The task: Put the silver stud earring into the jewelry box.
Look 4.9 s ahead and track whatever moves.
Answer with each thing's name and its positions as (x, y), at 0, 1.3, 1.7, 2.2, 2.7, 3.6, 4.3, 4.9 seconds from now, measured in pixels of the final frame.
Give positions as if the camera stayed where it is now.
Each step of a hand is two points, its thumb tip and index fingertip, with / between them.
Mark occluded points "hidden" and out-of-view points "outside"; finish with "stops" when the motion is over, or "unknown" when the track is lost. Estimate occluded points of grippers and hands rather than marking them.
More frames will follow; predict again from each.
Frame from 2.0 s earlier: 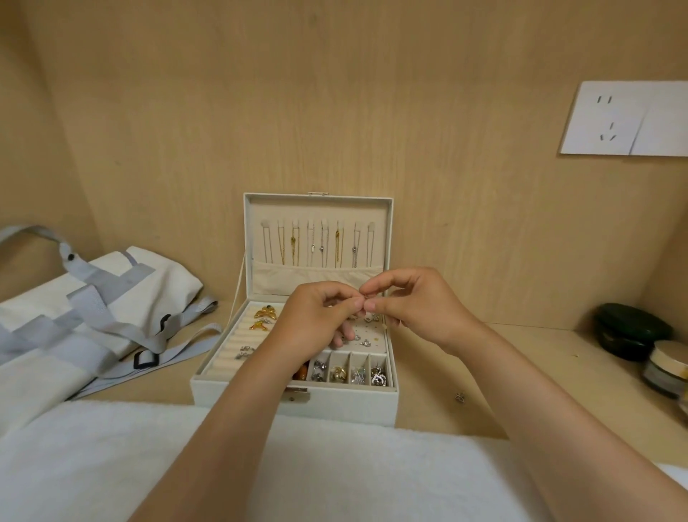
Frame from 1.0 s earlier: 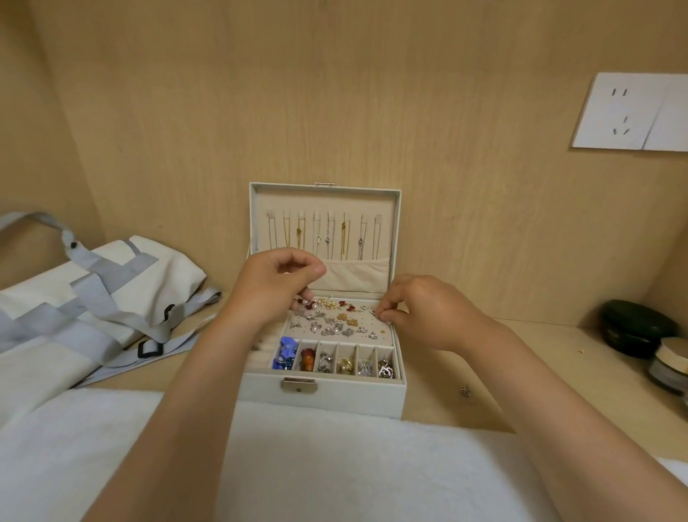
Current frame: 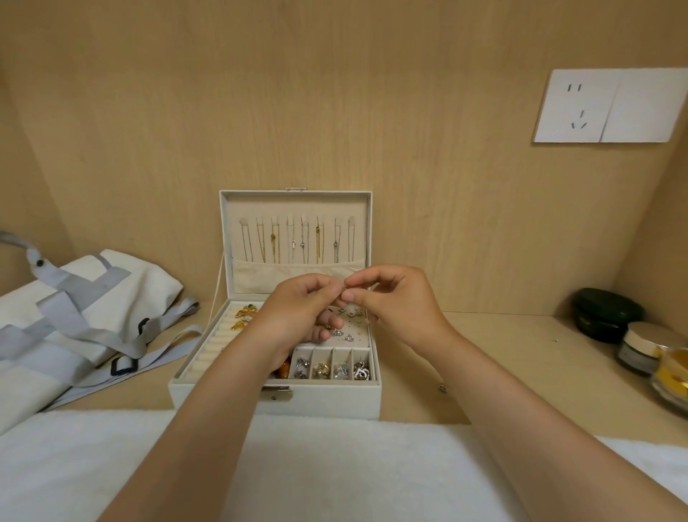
silver stud earring: (343, 287) (352, 321) (351, 322) hidden hidden hidden hidden hidden
silver stud earring: (442, 387) (442, 387) (442, 387) (452, 378) (462, 354) (479, 317) (382, 280) (334, 300)
tiny earring back: hidden hidden hidden hidden (538, 339) (512, 317) (388, 278) (356, 331)
left hand: (341, 283)/(349, 292) (345, 321)/(355, 317) (345, 319)/(354, 313) (448, 361)/(446, 352) (479, 379)/(480, 380) (487, 317)/(490, 316) (382, 280)/(383, 284) (330, 308)/(336, 292)
right hand: (342, 296)/(346, 284) (358, 321)/(358, 322) (360, 324)/(362, 325) (451, 385)/(448, 380) (546, 351)/(524, 331) (514, 318)/(507, 319) (384, 279)/(384, 280) (359, 333)/(360, 331)

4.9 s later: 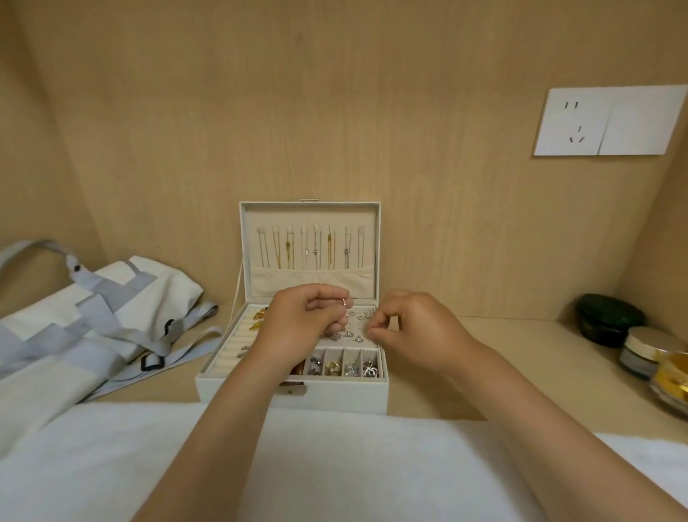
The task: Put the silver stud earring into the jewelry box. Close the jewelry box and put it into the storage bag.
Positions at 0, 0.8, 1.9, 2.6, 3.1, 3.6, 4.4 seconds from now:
white jewelry box: (301, 349) (301, 349) (301, 349) (301, 349) (301, 349) (301, 349) (297, 323)
silver stud earring: (345, 303) (306, 287) (293, 279) (281, 331) (284, 331) hidden hidden
left hand: (341, 311)/(347, 296) (299, 281)/(306, 284) (290, 280)/(298, 282) (269, 333)/(291, 320) (273, 333)/(290, 318) (254, 299)/(273, 277) (238, 205)/(220, 186)
right hand: (369, 334)/(370, 332) (369, 337)/(371, 340) (295, 280)/(292, 269) (286, 330)/(281, 331) (285, 333)/(287, 334) (326, 277)/(320, 267) (370, 218)/(380, 189)

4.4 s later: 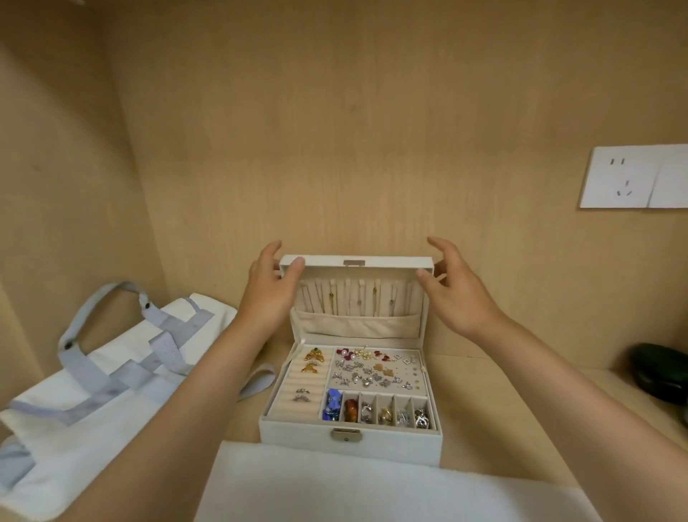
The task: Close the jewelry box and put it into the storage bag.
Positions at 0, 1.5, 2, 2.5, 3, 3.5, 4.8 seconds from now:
white jewelry box: (353, 371) (349, 396) (350, 395) (383, 391) (396, 385) (385, 394) (390, 401)
left hand: (297, 257)/(280, 237) (280, 402)/(286, 377) (306, 426)/(317, 381) (345, 406)/(350, 378) (347, 339)/(330, 327) (349, 364)/(318, 338) (362, 417)/(332, 370)
right hand: (419, 270)/(428, 240) (418, 423)/(401, 378) (405, 435)/(387, 384) (445, 430)/(424, 381) (442, 429)/(458, 364) (442, 420)/(443, 362) (422, 482)/(433, 380)

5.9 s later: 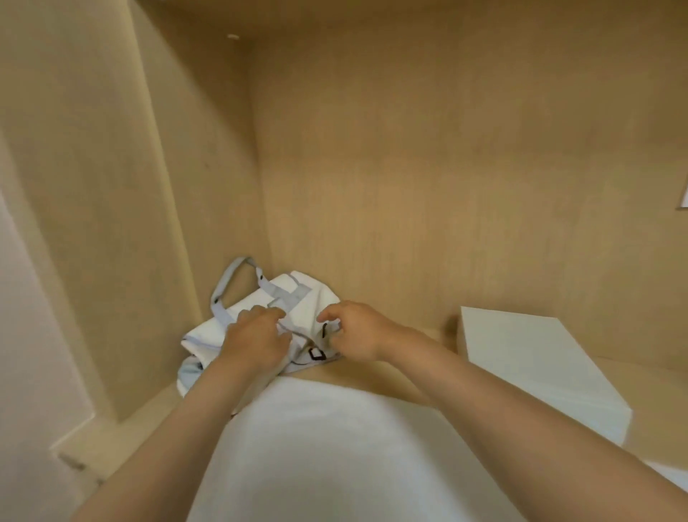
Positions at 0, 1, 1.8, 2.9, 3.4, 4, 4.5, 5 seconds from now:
white jewelry box: (537, 371) (537, 371) (537, 371) (537, 371) (537, 371) (549, 376) (587, 382) (555, 358)
white canvas bag with gray straps: (263, 323) (279, 343) (287, 357) (300, 360) (307, 362) (324, 371) (331, 370) (331, 370)
left hand: (288, 328)/(282, 311) (271, 325)/(287, 310) (308, 358)/(317, 348) (353, 379)/(356, 356) (380, 357)/(382, 339) (482, 397)/(478, 361) (557, 396)/(559, 364) (521, 348)/(529, 338)
right hand: (332, 337)/(320, 317) (297, 319)/(284, 304) (343, 351)/(311, 342) (381, 351)/(378, 362) (445, 366)/(410, 356) (515, 433)/(503, 341) (562, 453)/(539, 354) (508, 404)/(509, 322)

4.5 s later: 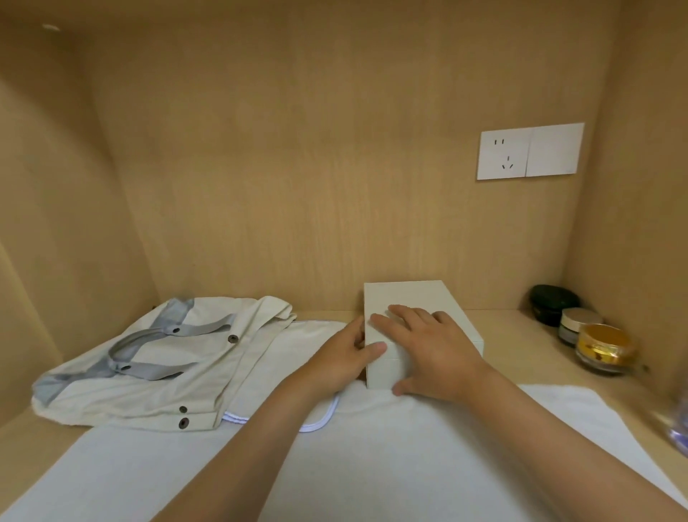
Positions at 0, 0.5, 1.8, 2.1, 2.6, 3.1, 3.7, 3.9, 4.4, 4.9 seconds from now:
white jewelry box: (417, 329) (387, 314) (306, 330) (306, 330) (312, 331) (312, 326) (284, 339) (279, 354) (285, 363) (285, 363)
white canvas bag with gray straps: (183, 361) (183, 361) (136, 363) (143, 362) (151, 361) (143, 369) (120, 373) (130, 366) (144, 354) (153, 345)
left hand: (385, 345)/(388, 318) (349, 310)/(358, 300) (200, 333)/(203, 319) (213, 318)/(215, 302) (211, 336)/(232, 303) (198, 338)/(228, 299) (191, 325)/(217, 295) (214, 309)/(229, 294) (256, 291)/(251, 288) (251, 273)/(263, 273)
right hand: (394, 391)/(374, 313) (349, 360)/(348, 290) (237, 328)/(223, 320) (236, 297)/(226, 299) (273, 373)/(281, 326) (293, 373)/(278, 311) (225, 376)/(232, 340) (221, 314)/(241, 319) (268, 290)/(276, 281) (277, 274)/(282, 281)

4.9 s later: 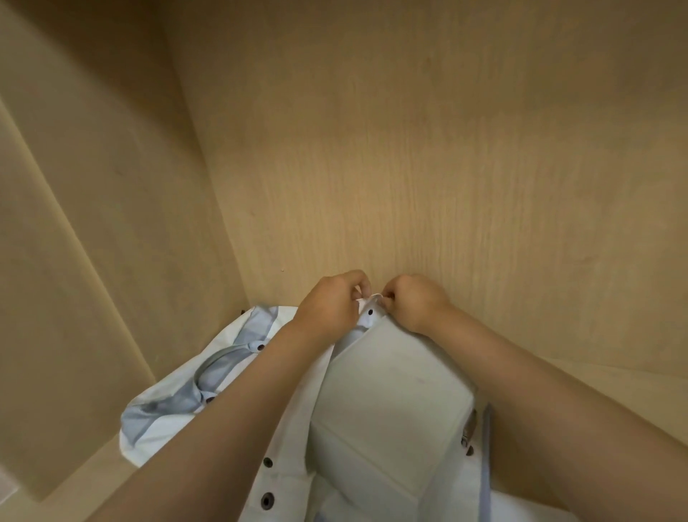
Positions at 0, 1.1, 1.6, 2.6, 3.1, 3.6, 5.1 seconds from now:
white jewelry box: (391, 420) (391, 402) (344, 412) (296, 387) (272, 371) (277, 371) (320, 387)
white canvas bag with gray straps: (237, 400) (235, 422) (222, 431) (230, 423) (223, 411) (218, 404) (272, 421)
left hand: (351, 298)/(366, 299) (316, 356)/(352, 335) (283, 347)/(336, 323) (226, 348)/(286, 325) (213, 351)/(275, 316) (219, 353)/(265, 309) (261, 372)/(310, 319)
right hand: (382, 297)/(387, 305) (461, 480)/(406, 403) (391, 471)/(339, 404) (315, 426)/(260, 373) (283, 404)/(235, 361) (288, 414)/(255, 365) (355, 404)/(332, 405)

